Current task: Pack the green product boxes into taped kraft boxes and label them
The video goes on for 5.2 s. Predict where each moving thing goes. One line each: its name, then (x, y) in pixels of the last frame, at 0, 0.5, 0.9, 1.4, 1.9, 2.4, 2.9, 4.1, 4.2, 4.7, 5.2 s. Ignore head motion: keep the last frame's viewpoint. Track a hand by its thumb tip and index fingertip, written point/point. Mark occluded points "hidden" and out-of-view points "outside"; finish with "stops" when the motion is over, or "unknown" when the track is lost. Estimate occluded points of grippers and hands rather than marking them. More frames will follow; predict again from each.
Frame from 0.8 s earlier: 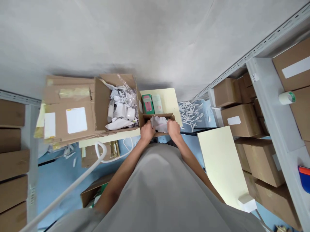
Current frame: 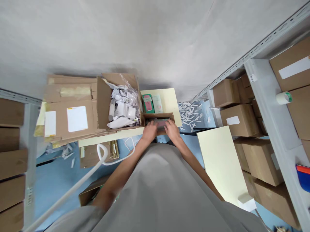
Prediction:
small kraft shipping box: (159, 122) (159, 124) (161, 126) (180, 136) (214, 157) (230, 167) (229, 164) (226, 164) stops
green product box: (160, 124) (161, 124) (162, 126) (179, 135) (212, 156) (228, 166) (229, 163) hidden hidden hidden hidden
translucent white padding sheet: (160, 124) (158, 124) (160, 125) (178, 134) (211, 154) (228, 165) (230, 162) hidden hidden hidden hidden
orange and blue tape dispenser: (304, 177) (304, 177) (304, 177) (304, 177) (304, 177) (304, 177) (304, 177) (304, 177) (306, 174) (275, 179) (253, 177)
left hand: (156, 128)/(158, 125) (131, 122)/(132, 118) (156, 132)/(159, 129) (171, 137)/(170, 131) (206, 153)/(207, 146) (224, 166)/(225, 158) (225, 158)/(231, 148) (292, 172)/(297, 174) (307, 179)/outside (262, 176)/(260, 174) (253, 174)/(247, 167)
right hand: (167, 126)/(164, 123) (173, 123)/(175, 122) (177, 127)/(176, 130) (192, 146)/(189, 152) (221, 173)/(216, 176) (237, 182)/(234, 177) (232, 179)/(234, 177) (297, 179)/(308, 179) (299, 175)/(309, 175) (274, 179)/(266, 176) (254, 180)/(244, 172)

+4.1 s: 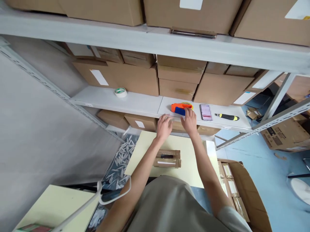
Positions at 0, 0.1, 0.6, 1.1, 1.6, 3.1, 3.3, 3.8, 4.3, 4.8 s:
orange and blue tape dispenser: (182, 109) (181, 108) (176, 135) (169, 154) (171, 164) (170, 153) (171, 151) (168, 153) (167, 155) (171, 154)
left hand: (171, 123)/(174, 119) (175, 118)/(178, 115) (167, 150)/(167, 147) (163, 157)/(162, 154) (166, 155)/(165, 156) (149, 152)/(148, 156) (150, 153)/(150, 158) (149, 153)/(149, 158) (148, 154)/(147, 158) (151, 154)/(150, 157)
right hand: (182, 118)/(183, 110) (182, 113)/(183, 107) (173, 140)/(175, 139) (167, 160)/(166, 158) (172, 171)/(174, 169) (169, 154)/(177, 155) (169, 153)/(177, 154) (166, 154)/(176, 156) (165, 156)/(174, 158) (170, 156)/(176, 158)

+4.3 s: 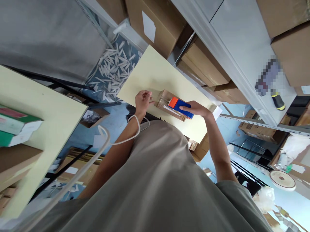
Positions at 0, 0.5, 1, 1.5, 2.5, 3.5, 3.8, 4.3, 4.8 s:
small kraft shipping box: (170, 106) (170, 106) (171, 105) (175, 108) (175, 106) (175, 105) (175, 107) (177, 99) (176, 100)
orange and blue tape dispenser: (181, 107) (185, 108) (184, 108) (187, 109) (191, 118) (196, 119) stops
left hand: (153, 90)/(149, 93) (156, 91)/(152, 94) (159, 95)/(156, 92) (168, 90)/(167, 91) (168, 91)/(166, 91) (171, 103)/(162, 101) (164, 101)/(161, 102) (157, 101)/(160, 95) (167, 113)/(164, 108)
right hand: (179, 107)/(184, 113) (183, 110)/(186, 112) (181, 110)/(186, 112) (182, 112)/(184, 115) (188, 119)/(192, 117) (182, 108)/(187, 107) (185, 111)/(183, 111) (181, 116)/(180, 111) (190, 119)/(190, 118)

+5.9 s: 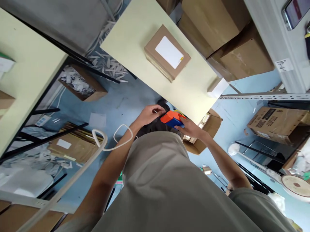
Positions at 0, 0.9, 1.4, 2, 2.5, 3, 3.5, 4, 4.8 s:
small kraft shipping box: (168, 53) (168, 53) (168, 53) (169, 45) (172, 48) (169, 53) (165, 57) (165, 59) (162, 58)
orange and blue tape dispenser: (173, 120) (183, 94) (182, 92) (176, 92) (197, 97) (193, 73) (168, 83) (188, 97) (187, 90)
left hand: (166, 111)/(165, 112) (159, 75)/(159, 75) (162, 71)/(159, 70) (172, 56)/(160, 45) (174, 59)/(167, 52) unknown
right hand: (174, 126)/(177, 125) (181, 100)/(183, 98) (179, 98)/(181, 96) (172, 98)/(173, 96) (191, 101)/(191, 100) (189, 79)/(189, 77) (164, 87)/(160, 86) (186, 102)/(184, 97) (186, 93)/(184, 90)

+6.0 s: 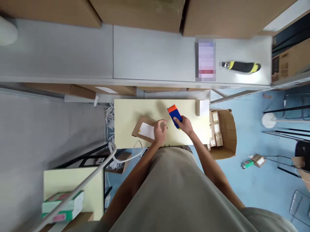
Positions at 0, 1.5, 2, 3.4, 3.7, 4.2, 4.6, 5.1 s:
small kraft shipping box: (147, 130) (150, 131) (171, 126) (175, 123) stops
orange and blue tape dispenser: (175, 117) (154, 54) stops
left hand: (165, 123)/(165, 123) (139, 115)/(138, 118) (157, 122)/(156, 129) (163, 135)/(160, 124) (168, 122)/(168, 114) (198, 125)/(199, 121) stops
right hand: (173, 117)/(177, 121) (171, 124)/(170, 126) (188, 124)/(181, 122) (187, 134)/(187, 121) (201, 115)/(199, 108) (197, 107)/(197, 100) (199, 109)/(201, 98) (204, 109)/(202, 110)

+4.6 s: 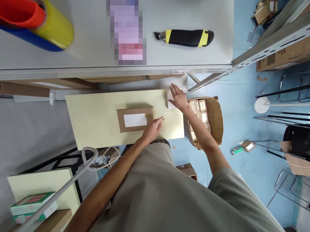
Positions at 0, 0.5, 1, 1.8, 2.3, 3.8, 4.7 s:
white adhesive label: (173, 99) (174, 98) (174, 86) (177, 83) (182, 100) (49, 171) (23, 172)
white label backing paper: hidden hidden hidden hidden hidden (80, 156) (11, 123)
left hand: (161, 123)/(166, 117) (164, 123)/(168, 117) (170, 107)/(170, 95) (173, 107)/(170, 93) (171, 102)/(171, 98) (80, 164)/(92, 161) (12, 128)/(12, 131)
right hand: (167, 102)/(168, 88) (172, 102)/(171, 102) (176, 77)/(178, 78) (183, 74)/(183, 77) (189, 99)/(186, 102) (82, 166)/(83, 166) (55, 164)/(75, 161)

